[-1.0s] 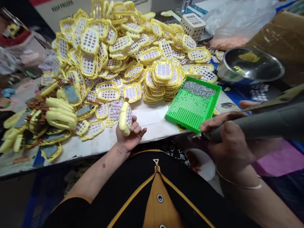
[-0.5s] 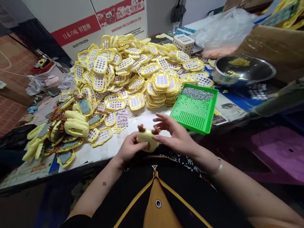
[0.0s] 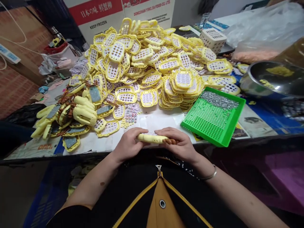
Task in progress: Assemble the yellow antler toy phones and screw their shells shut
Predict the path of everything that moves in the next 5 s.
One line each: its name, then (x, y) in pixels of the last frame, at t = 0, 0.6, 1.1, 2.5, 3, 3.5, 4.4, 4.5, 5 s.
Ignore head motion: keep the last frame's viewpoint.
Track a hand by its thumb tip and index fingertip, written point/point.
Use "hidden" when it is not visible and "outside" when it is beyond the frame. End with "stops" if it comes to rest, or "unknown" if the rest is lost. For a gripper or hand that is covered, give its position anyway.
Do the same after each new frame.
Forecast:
yellow antler toy phone: (153, 138) (150, 144) (149, 147) (114, 147) hidden hidden hidden hidden hidden
yellow antler phone shell with circuit board: hidden hidden hidden hidden hidden (88, 126) (131, 133) (129, 131) (124, 123)
yellow phone front shell with keypad: (149, 98) (149, 98) (149, 98) (149, 98) (149, 98) (149, 98) (149, 98) (149, 98) (138, 114)
left hand: (147, 142)/(151, 132) (143, 148)/(142, 140) (144, 151)/(151, 144) (109, 150)/(111, 141) (91, 126)/(97, 116) (94, 126)/(98, 121) (130, 129)/(134, 126) (129, 127)/(133, 126) (123, 119)/(128, 118)
right hand: (160, 144)/(155, 136) (160, 149)/(157, 136) (149, 153)/(147, 145) (145, 143)/(142, 134) (145, 150)/(143, 149) (137, 143)/(137, 144) (134, 123)/(134, 121) (142, 114)/(141, 115) (147, 128)/(138, 128)

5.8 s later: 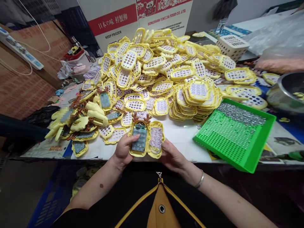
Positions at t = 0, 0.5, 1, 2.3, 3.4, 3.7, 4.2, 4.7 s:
yellow antler phone shell with circuit board: (139, 138) (142, 135) (147, 131) (152, 143) (161, 138) (166, 142) (170, 146) (166, 144)
yellow phone front shell with keypad: (156, 139) (150, 136) (149, 133) (150, 145) (158, 137) (163, 142) (168, 146) (165, 142)
left hand: (141, 136)/(144, 132) (142, 130)/(141, 119) (154, 137)/(148, 121) (154, 145)/(153, 134) (160, 142)/(159, 134) (166, 147)/(172, 138) (164, 150)/(173, 144) (160, 146)/(162, 138)
right hand: (160, 145)/(150, 134) (148, 144)/(151, 130) (146, 148)/(149, 131) (157, 148)/(154, 149) (166, 144)/(163, 133) (170, 141)/(172, 142) (171, 145)/(172, 143) (174, 145)/(177, 144)

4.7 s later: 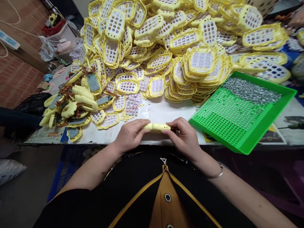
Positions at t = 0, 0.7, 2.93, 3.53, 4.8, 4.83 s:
yellow antler phone shell with circuit board: (156, 128) (152, 128) (177, 124) (177, 125) (177, 129) (177, 129)
left hand: (149, 130)/(152, 123) (146, 132)/(152, 125) (185, 118)/(182, 115) (184, 121)/(182, 116) (187, 125)/(186, 120) (187, 124)/(186, 120)
right hand: (164, 129)/(167, 128) (152, 130)/(154, 124) (224, 96)/(221, 91) (232, 98)/(240, 87) (227, 113)/(236, 107) (237, 112)/(245, 104)

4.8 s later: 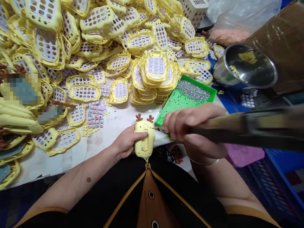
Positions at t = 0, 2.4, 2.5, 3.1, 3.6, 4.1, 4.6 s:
grey electric screwdriver: (247, 130) hidden (250, 131) (261, 100) (259, 110) (244, 146) (242, 147)
yellow antler phone shell with circuit board: (144, 139) (144, 141) (144, 140) (141, 130) (140, 127) stops
left hand: (152, 133)/(151, 126) (153, 135)/(153, 129) (151, 134)/(150, 128) (142, 124)/(141, 118) (141, 122)/(139, 115) (141, 122)/(138, 115) (146, 127)/(140, 117)

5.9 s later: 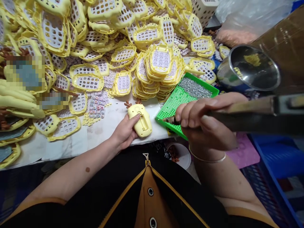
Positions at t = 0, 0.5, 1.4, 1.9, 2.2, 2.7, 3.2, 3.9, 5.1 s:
grey electric screwdriver: (252, 115) (230, 142) (250, 144) (217, 111) stops
yellow antler phone shell with circuit board: (140, 120) (139, 121) (134, 124) (99, 141) (103, 139) (115, 136) (114, 135) (108, 144) hidden
yellow phone front shell with keypad: hidden hidden hidden (104, 140) (105, 138) (115, 134) (114, 133) (108, 141) hidden
left hand: (141, 115)/(140, 111) (141, 117)/(139, 112) (130, 116)/(133, 114) (82, 121)/(107, 133) (83, 138)/(106, 135) (118, 142)/(110, 137) (115, 139)/(113, 136) (105, 156)/(105, 139) (39, 132)/(0, 138)
right hand: (199, 120)/(207, 111) (152, 152)/(159, 146) (221, 163)/(234, 126) unknown

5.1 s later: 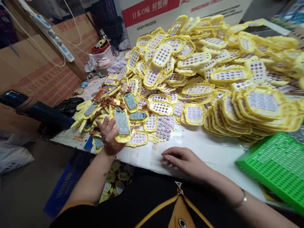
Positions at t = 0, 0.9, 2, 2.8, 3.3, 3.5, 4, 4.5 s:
yellow antler phone shell with circuit board: (122, 124) (160, 147) (170, 150) (172, 160) (174, 164) (175, 162) (167, 149) (174, 148)
yellow phone front shell with keypad: (194, 114) (195, 111) (188, 154) (214, 140) (203, 139) (208, 138) (192, 150) (177, 147)
left hand: (130, 133)/(119, 131) (160, 142)/(167, 140) (172, 147)/(177, 144) (167, 142)/(182, 150) (174, 146)/(186, 149) (173, 145)/(187, 152) (162, 134)/(174, 136) (181, 142)/(173, 127)
right hand: (163, 155)/(160, 158) (199, 123)/(194, 120) (200, 166)/(180, 144) (236, 150)/(204, 130) (212, 152)/(197, 134) (218, 152)/(201, 132) (197, 163)/(191, 143) (178, 163)/(179, 139)

